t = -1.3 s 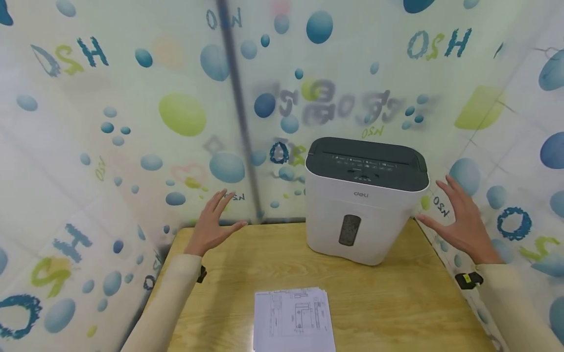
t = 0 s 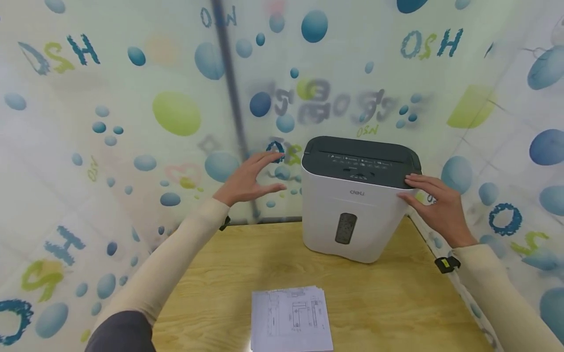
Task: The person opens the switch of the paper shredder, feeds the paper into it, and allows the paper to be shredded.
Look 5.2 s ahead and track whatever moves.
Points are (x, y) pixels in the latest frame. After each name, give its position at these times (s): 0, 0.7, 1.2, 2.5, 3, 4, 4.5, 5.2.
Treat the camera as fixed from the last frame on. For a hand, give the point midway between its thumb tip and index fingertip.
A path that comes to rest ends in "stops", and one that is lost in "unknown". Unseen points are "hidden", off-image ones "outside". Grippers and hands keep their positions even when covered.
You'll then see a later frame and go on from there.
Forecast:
left hand: (280, 171) (315, 171) (345, 177) (355, 184) (355, 184) (357, 180) (359, 178) (332, 164)

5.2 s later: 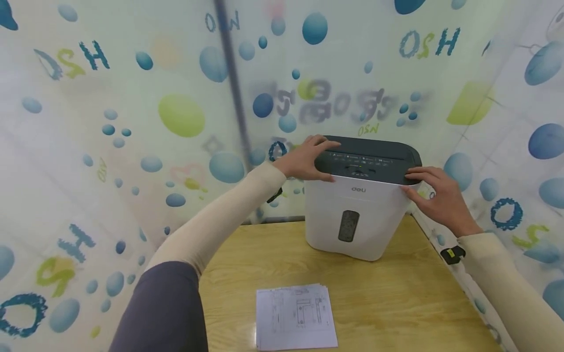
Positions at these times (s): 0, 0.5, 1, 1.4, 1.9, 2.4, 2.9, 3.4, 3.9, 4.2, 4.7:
left hand: (333, 162) (290, 164) (249, 191) (230, 221) (233, 246) (241, 263) (260, 284) (272, 304) (275, 310) stops
right hand: (400, 185) (408, 184) (411, 195) (410, 210) (394, 235) (366, 256) (329, 274) (307, 297) (307, 303) stops

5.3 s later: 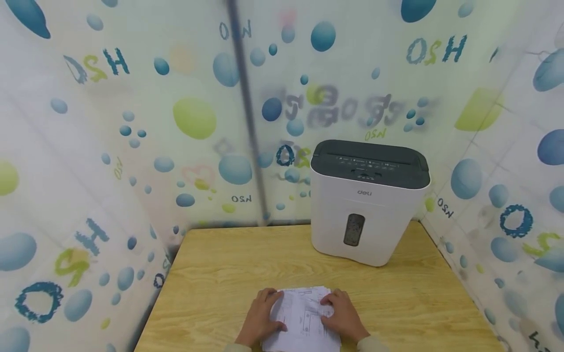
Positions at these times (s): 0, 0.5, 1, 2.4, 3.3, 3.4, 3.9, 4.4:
printed paper sheet: (302, 321) (302, 326) (302, 323) (320, 272) (333, 218) (335, 210) (349, 189) (358, 172)
left hand: (280, 309) (280, 309) (272, 305) (286, 254) (299, 198) (299, 193) (308, 173) (320, 153)
right hand: (316, 312) (317, 308) (317, 300) (344, 254) (365, 204) (368, 199) (386, 177) (397, 160)

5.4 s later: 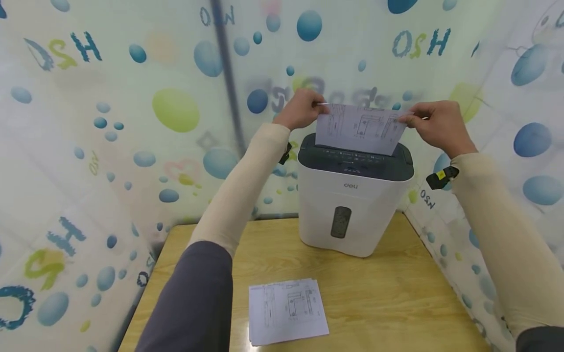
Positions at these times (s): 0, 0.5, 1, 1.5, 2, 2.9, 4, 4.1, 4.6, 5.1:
printed paper sheet: (359, 129) (358, 132) (358, 131) (358, 135) (358, 139) (357, 146) hidden hidden hidden hidden
left hand: (323, 111) (322, 116) (323, 116) (317, 122) (320, 126) (322, 134) (296, 142) (290, 146) (262, 172) (248, 204)
right hand: (397, 119) (394, 118) (394, 119) (390, 126) (389, 137) (382, 139) (373, 144) (371, 148) (352, 180) (334, 207)

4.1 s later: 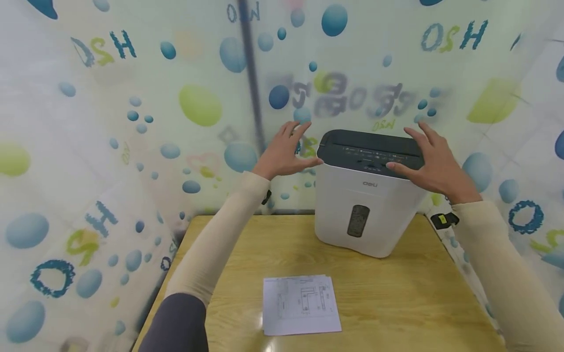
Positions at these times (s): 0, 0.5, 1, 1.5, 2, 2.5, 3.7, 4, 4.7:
left hand: (310, 142) (281, 168) (267, 198) (268, 230) (271, 260) (276, 287) (280, 301) (280, 301) (276, 293)
right hand: (394, 146) (373, 178) (352, 205) (335, 239) (328, 264) (317, 284) (312, 296) (314, 289) (314, 284)

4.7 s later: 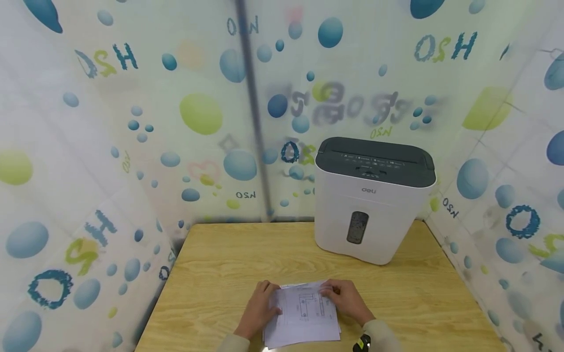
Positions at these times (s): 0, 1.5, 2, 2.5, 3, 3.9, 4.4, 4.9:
printed paper sheet: (302, 312) (314, 289) (315, 274) (320, 254) (326, 232) (344, 187) (361, 157) (376, 134)
left hand: (277, 301) (281, 272) (285, 256) (288, 235) (294, 212) (309, 166) (323, 131) (338, 112)
right hand: (315, 291) (329, 272) (334, 258) (340, 238) (349, 217) (375, 171) (396, 135) (413, 113)

